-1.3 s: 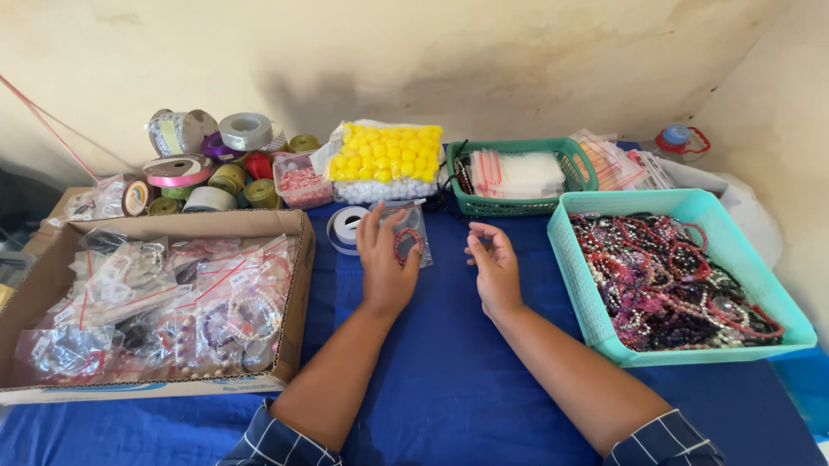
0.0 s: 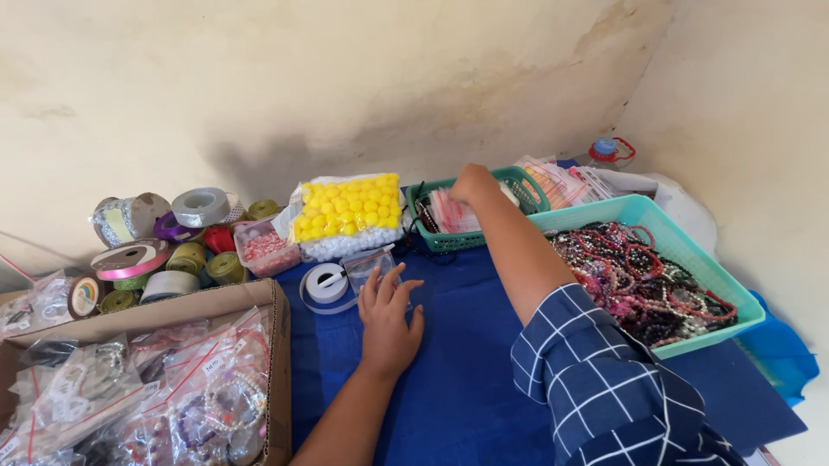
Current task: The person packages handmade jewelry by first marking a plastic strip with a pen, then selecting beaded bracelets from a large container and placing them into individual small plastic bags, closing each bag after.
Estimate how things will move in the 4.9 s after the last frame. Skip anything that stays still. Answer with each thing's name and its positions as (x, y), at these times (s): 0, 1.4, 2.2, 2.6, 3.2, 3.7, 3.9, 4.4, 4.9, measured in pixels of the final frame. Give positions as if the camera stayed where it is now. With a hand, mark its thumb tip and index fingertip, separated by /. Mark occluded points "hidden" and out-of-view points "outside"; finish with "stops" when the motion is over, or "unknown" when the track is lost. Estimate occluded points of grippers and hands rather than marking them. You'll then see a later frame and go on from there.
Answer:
small clear zip bag: hidden (421, 264) (409, 273) (413, 277) (419, 282) (415, 282) (412, 280) (416, 266) (414, 290)
left hand: (417, 310)/(418, 283) (418, 298)/(418, 291) (425, 301)/(416, 300) (418, 296)/(414, 298) (413, 299)/(407, 301) (407, 297)/(400, 302) (413, 297)/(406, 303) (416, 301)/(409, 296) (406, 291)/(387, 260)
right hand: (454, 196)/(464, 196) (429, 293)/(430, 292) (426, 299)/(427, 296) (424, 296)/(429, 295) (432, 284)/(438, 282) (434, 295)/(421, 292) (434, 288)/(419, 288) (437, 278)/(427, 269) (444, 286)/(437, 282)

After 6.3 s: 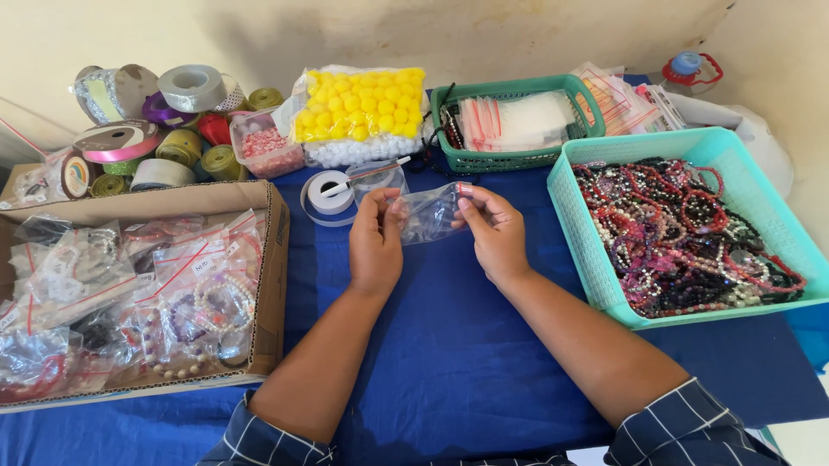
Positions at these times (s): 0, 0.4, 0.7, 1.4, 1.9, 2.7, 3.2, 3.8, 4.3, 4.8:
dark purple beaded bracelet: hidden hidden hidden hidden hidden hidden hidden hidden (635, 231) (653, 206)
left hand: (399, 208)/(399, 195) (396, 206)/(388, 187) (390, 203)/(382, 191) (397, 207)/(377, 188) (455, 248)/(431, 193) (444, 242)/(433, 199) (452, 242)/(429, 198) stops
right hand: (462, 204)/(458, 190) (458, 206)/(457, 186) (449, 215)/(449, 206) (456, 203)/(450, 192) (446, 221)/(444, 214) (443, 234)/(446, 213) (592, 199)/(603, 186) (626, 241)/(639, 229) (637, 233)/(640, 226) (651, 185)/(653, 186)

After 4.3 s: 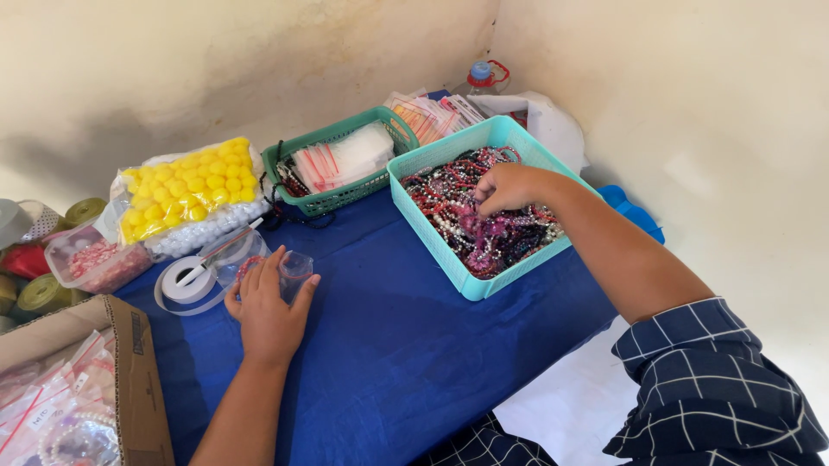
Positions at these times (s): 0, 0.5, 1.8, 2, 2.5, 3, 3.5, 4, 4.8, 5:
dark purple beaded bracelet: (482, 216) (484, 192) (342, 245) (337, 240) (334, 237) (326, 248) (319, 254) (309, 261) (287, 275) (286, 272)
right hand: (483, 218)/(485, 211) (476, 175)/(478, 175) (340, 237)/(327, 222) (338, 235)/(330, 211) (334, 239)/(340, 210) (323, 250)/(328, 221) (309, 261)/(311, 238) (310, 257)/(311, 244) (302, 272)/(300, 264) (309, 264)/(308, 262)

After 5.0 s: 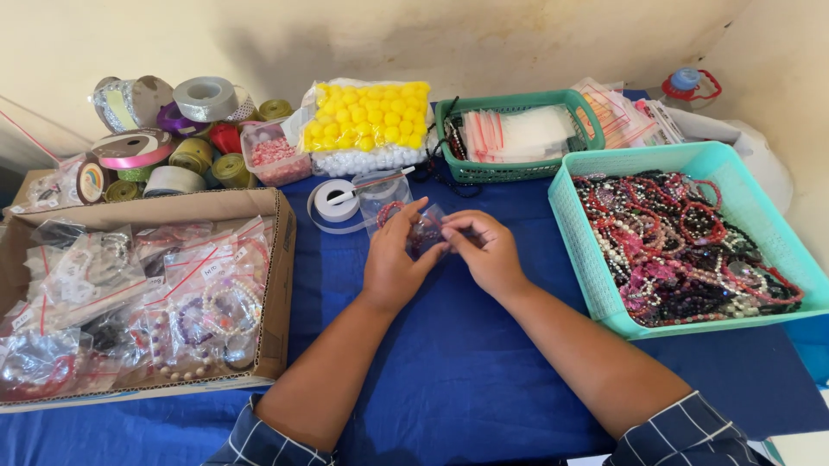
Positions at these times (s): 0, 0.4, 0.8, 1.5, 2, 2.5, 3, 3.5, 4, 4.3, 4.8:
small clear zip bag: (429, 230) (439, 227) (451, 251) (449, 260) (449, 262) (444, 256) (443, 256) (444, 246) (432, 204) (406, 203) (390, 211)
dark purple beaded bracelet: (426, 232) (443, 227) (449, 265) (446, 273) (446, 274) (442, 272) (444, 271) (444, 262) (428, 224) (400, 221) (391, 222)
left hand: (444, 248)/(426, 200) (428, 232)/(425, 206) (430, 233)/(435, 230) (425, 232)/(431, 230) (430, 235)/(432, 235) (421, 228)/(423, 230) (420, 228)/(423, 229) (422, 227)/(424, 218) (425, 234)/(412, 202) (403, 223)/(376, 191) (405, 232)/(360, 187)
right hand: (447, 231)/(446, 229) (470, 214)/(482, 192) (462, 220)/(478, 191) (444, 234)/(466, 187) (442, 235)/(463, 189) (449, 226)/(474, 191) (456, 222)/(472, 200) (469, 212)/(475, 195) (483, 206)/(493, 190) (472, 213)/(485, 194) (471, 218)/(484, 196)

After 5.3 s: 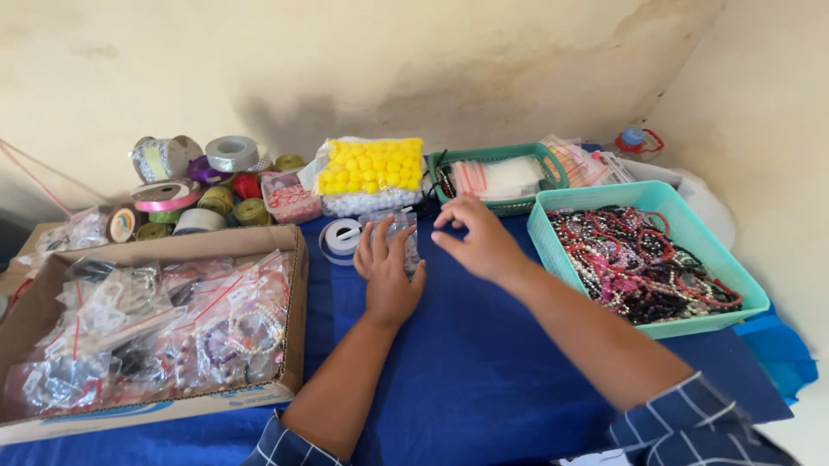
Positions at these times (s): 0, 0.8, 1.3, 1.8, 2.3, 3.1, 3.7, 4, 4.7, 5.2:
small clear zip bag: hidden hidden hidden (498, 178) (462, 174) (441, 233) (441, 230) (443, 239) (429, 251) (433, 253)
left hand: (422, 265)/(412, 228) (418, 268)/(413, 236) (415, 267)/(411, 236) (414, 266)/(410, 236) (412, 262)/(408, 235) (428, 262)/(427, 257) (429, 257)/(429, 259) (428, 259)/(424, 261) (422, 257)/(423, 256) (418, 252)/(390, 217)
right hand: (438, 235)/(444, 221) (475, 174)/(488, 173) (492, 178)/(495, 176) (488, 175)/(492, 176) (469, 175)/(465, 163) (432, 264)/(431, 249) (437, 259)/(432, 250) (451, 247)/(446, 241) (447, 259)/(437, 258) (466, 247)/(458, 244)

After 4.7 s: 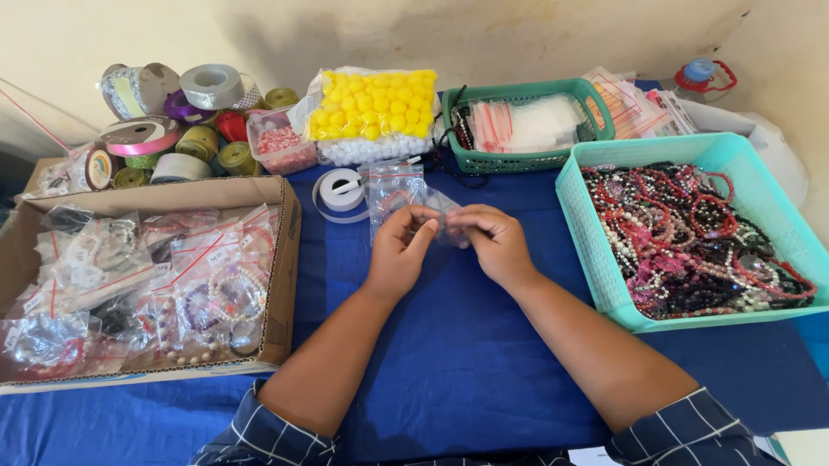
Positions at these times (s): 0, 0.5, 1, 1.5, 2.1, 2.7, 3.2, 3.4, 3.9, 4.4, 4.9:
small clear zip bag: (443, 217) (447, 220) (441, 218) (446, 219) (440, 234) (444, 234) stops
white pearl bracelet: hidden hidden hidden hidden hidden hidden hidden (601, 234) (618, 205) (643, 185) (613, 180)
left hand: (435, 224)/(435, 223) (430, 219)/(399, 177) (420, 211)/(405, 185) (433, 218)/(406, 182) (456, 249)/(447, 206) (461, 253)/(447, 207) stops
right hand: (464, 227)/(452, 226) (486, 215)/(477, 211) (476, 210)/(477, 212) (472, 210)/(472, 205) (447, 232)/(452, 222) (491, 231)/(498, 214) (606, 230)/(605, 226) (600, 247)/(607, 236) (622, 209)/(618, 210) (665, 156)/(644, 175) (606, 185)/(604, 165)

